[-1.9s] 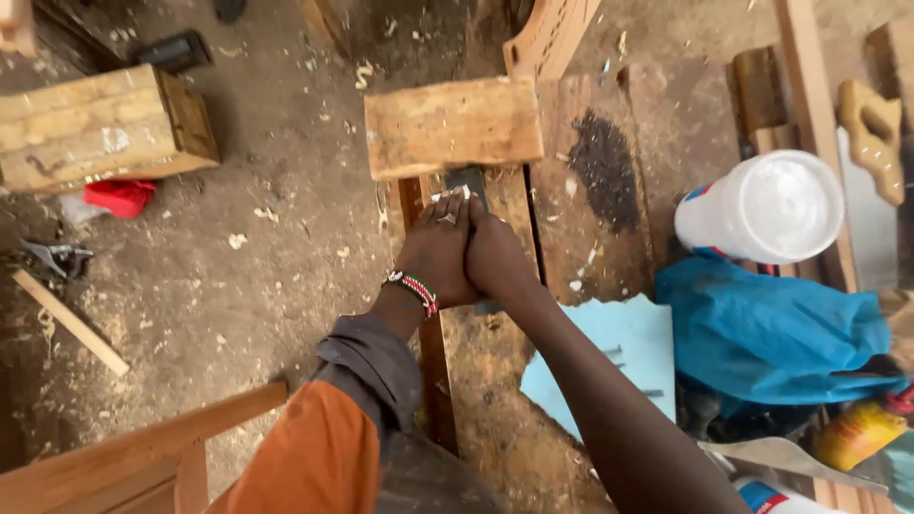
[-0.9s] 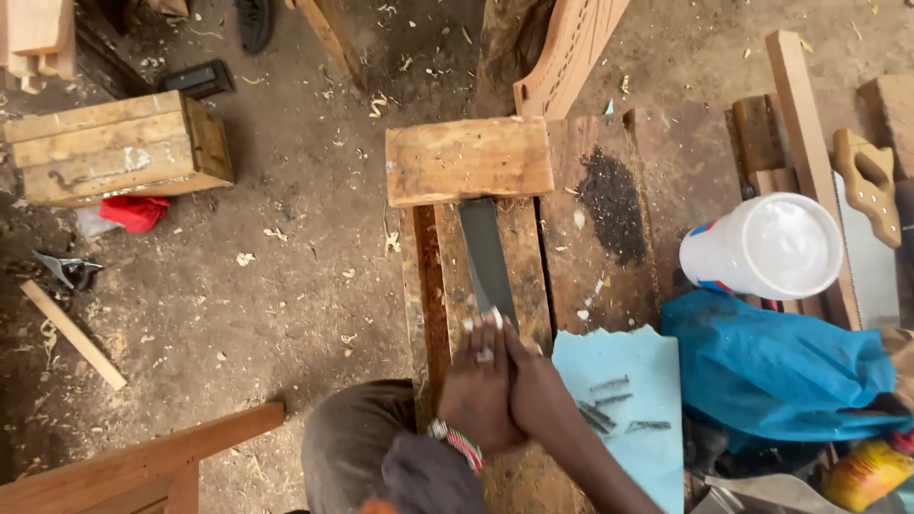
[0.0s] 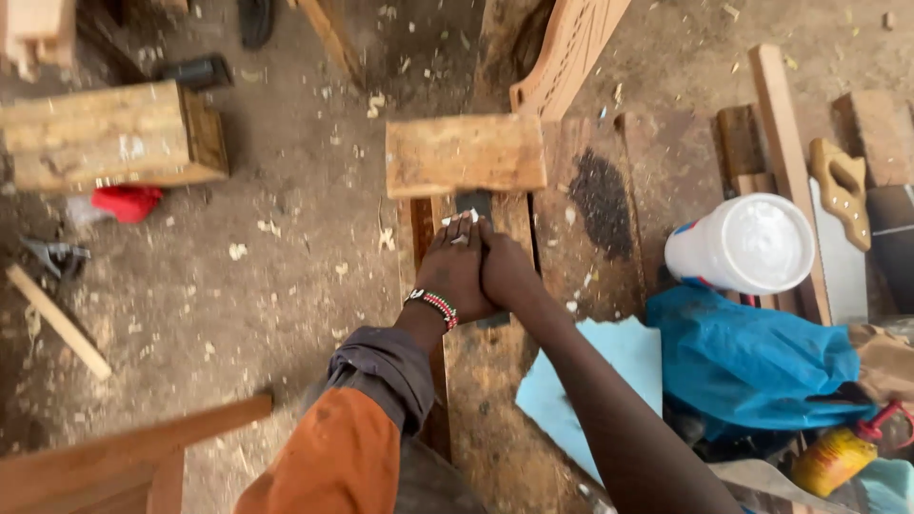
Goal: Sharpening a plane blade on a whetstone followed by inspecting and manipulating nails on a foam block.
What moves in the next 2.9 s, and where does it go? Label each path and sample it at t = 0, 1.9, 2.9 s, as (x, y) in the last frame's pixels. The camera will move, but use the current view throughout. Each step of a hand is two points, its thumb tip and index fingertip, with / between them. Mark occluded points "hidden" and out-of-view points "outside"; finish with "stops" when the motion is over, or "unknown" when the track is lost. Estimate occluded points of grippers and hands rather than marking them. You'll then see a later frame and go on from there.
left hand: (502, 305)/(478, 222) (554, 369)/(532, 317) (500, 346)/(479, 247)
right hand: (477, 217)/(477, 236) (522, 364)/(523, 318) (466, 293)/(472, 257)

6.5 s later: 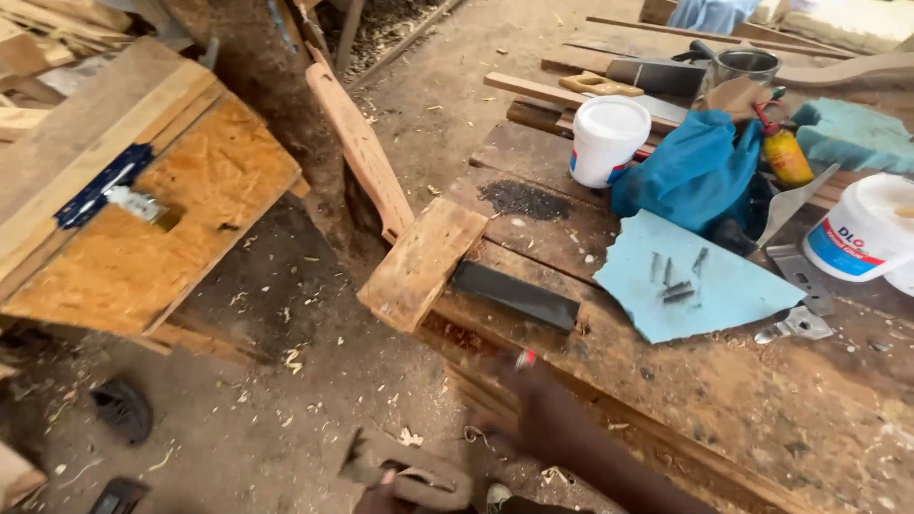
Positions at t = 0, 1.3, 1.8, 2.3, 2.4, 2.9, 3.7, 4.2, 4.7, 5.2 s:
slotted steel plane blade: hidden hidden hidden (626, 318) (696, 351) (895, 437) (836, 397) (753, 380) (746, 378) (759, 412)
dark grey whetstone: (516, 296) (532, 195) (545, 175) stops
light blue foam sheet with dark smudges: (683, 278) (683, 278) (683, 278) (683, 278) (683, 278) (698, 328) (646, 353) (667, 351) (676, 354) (679, 358)
right hand: (475, 429)/(472, 374) (531, 215)/(550, 201) (478, 211)/(485, 205) (598, 317)/(608, 311) (654, 345)/(653, 337) (879, 425)/(842, 391) (832, 408)/(828, 374) (747, 400)/(771, 374) (729, 396)/(766, 373) (774, 433)/(747, 426)

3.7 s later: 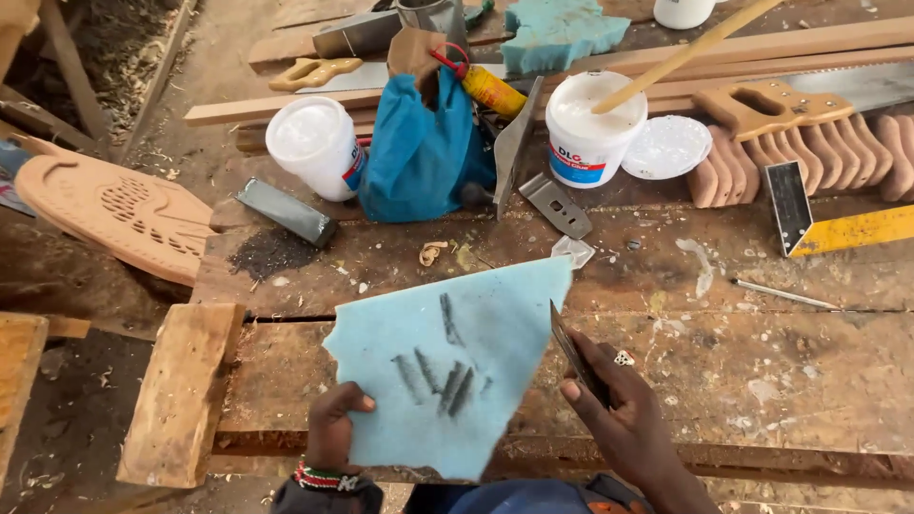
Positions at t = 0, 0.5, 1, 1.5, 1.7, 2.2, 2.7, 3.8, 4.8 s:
slotted steel plane blade: (577, 357) (536, 345) (532, 344) (540, 387) (553, 383) (543, 357) (541, 371) (584, 409) (560, 416)
light blue foam sheet with dark smudges: (443, 364) (460, 351) (471, 348) (476, 350) (483, 354) (483, 352) (482, 350) (520, 354) (514, 360)
left hand: (370, 397)/(381, 382) (396, 344)/(397, 322) (407, 335)/(392, 322) (409, 345)/(402, 320) (413, 346)/(398, 323) (416, 341)/(419, 316) (418, 338)/(419, 317) (452, 343)/(450, 318) (458, 380)/(471, 359)
right hand: (569, 380)/(572, 328) (533, 374)/(553, 326) (519, 376)/(550, 326) (552, 409)/(538, 403) (568, 395)/(571, 361) (544, 395)/(560, 341) (534, 420)/(559, 363) (607, 431)/(604, 393) (565, 423)/(548, 398)

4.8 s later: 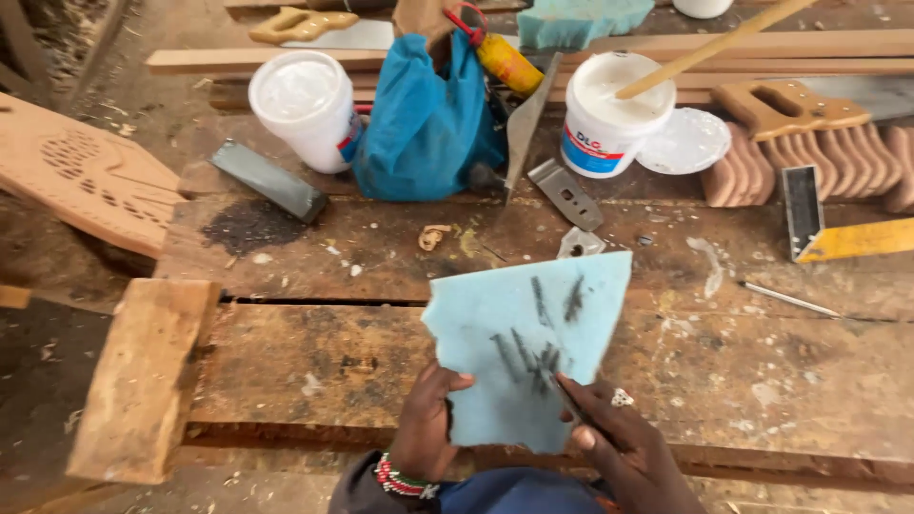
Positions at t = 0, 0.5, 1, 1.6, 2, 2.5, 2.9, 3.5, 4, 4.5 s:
slotted steel plane blade: (576, 410) (525, 405) (586, 426) (559, 412) (549, 415) (573, 430) (516, 409) (682, 345) (826, 374) (886, 361)
light blue foam sheet with dark smudges: (526, 347) (540, 329) (521, 305) (538, 324) (527, 345) (527, 322) (545, 327) (480, 213) (793, 178) (659, 315)
left hand: (469, 366)/(482, 344) (477, 363)/(501, 336) (446, 359)/(455, 328) (453, 341)/(491, 325) (453, 353)/(505, 331) (435, 348)/(477, 315) (446, 343)/(498, 322) (388, 215)/(400, 206) (745, 131)/(741, 130) (599, 278)/(603, 278)
right hand: (583, 417)/(562, 389) (534, 449)/(536, 374) (596, 438)/(573, 440) (568, 396)/(548, 428) (570, 435)/(538, 374) (574, 449)/(559, 416) (548, 421)/(531, 377) (656, 380)/(696, 324) (791, 379)/(815, 345) (854, 372)/(863, 337)

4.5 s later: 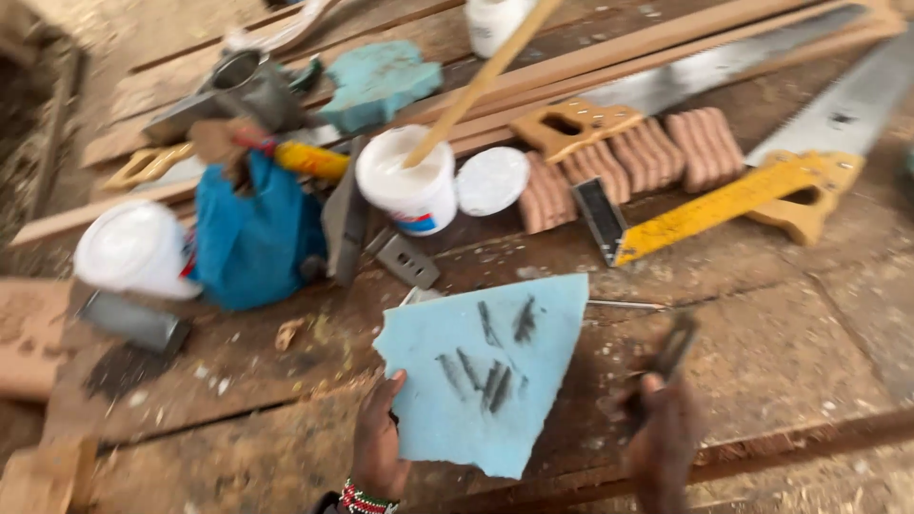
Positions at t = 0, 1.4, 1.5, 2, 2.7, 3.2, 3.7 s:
slotted steel plane blade: (665, 364) (660, 352) (654, 379) (622, 385) (613, 398) (608, 365) (592, 381)
light blue foam sheet with dark smudges: (483, 371) (507, 390) (498, 394) (495, 384) (555, 383) (570, 360) (570, 360)
left hand: (397, 365)/(415, 356) (399, 446)/(426, 431) (398, 449)/(414, 422) (409, 454)/(396, 414) (447, 468)/(440, 409) (476, 473)/(467, 418) (435, 394)/(425, 374)
right hand: (651, 379)/(658, 340) (650, 369)/(625, 349) (630, 405)/(591, 376) (567, 440)/(549, 412) (533, 437)/(562, 403) (549, 425)/(579, 369) (556, 383)/(556, 341)

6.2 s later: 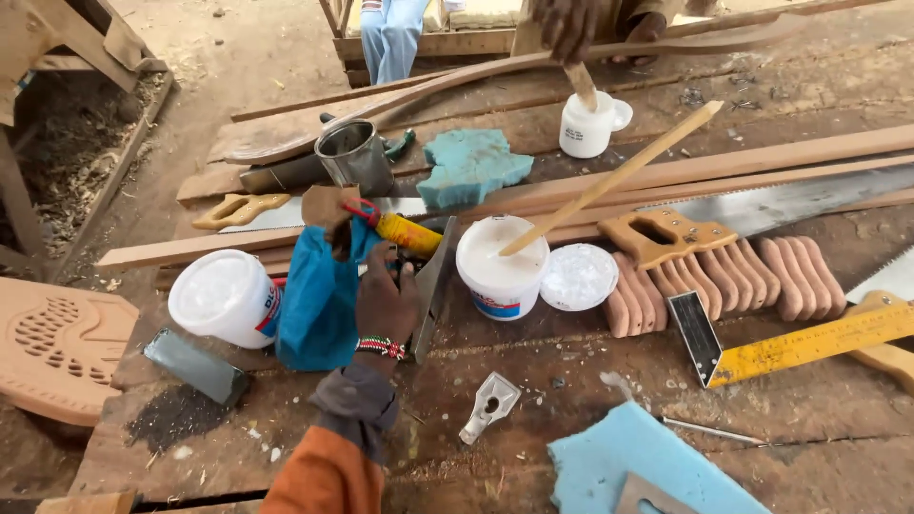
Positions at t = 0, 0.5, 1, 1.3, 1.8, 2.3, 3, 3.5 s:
yellow oil bottle with red spout: (406, 233) (412, 238) (312, 262) (291, 349) (261, 389) (256, 361) stops
metal hand plane body: (433, 290) (433, 290) (433, 290) (433, 290) (433, 290) (433, 290) (434, 297) (406, 286)
left hand: (404, 264)/(384, 242) (388, 246)/(399, 220) (282, 280)/(290, 244) (250, 347)/(263, 339) (262, 348)/(266, 352) (387, 293)/(391, 267) (449, 231)/(451, 236) (407, 205)/(392, 245)

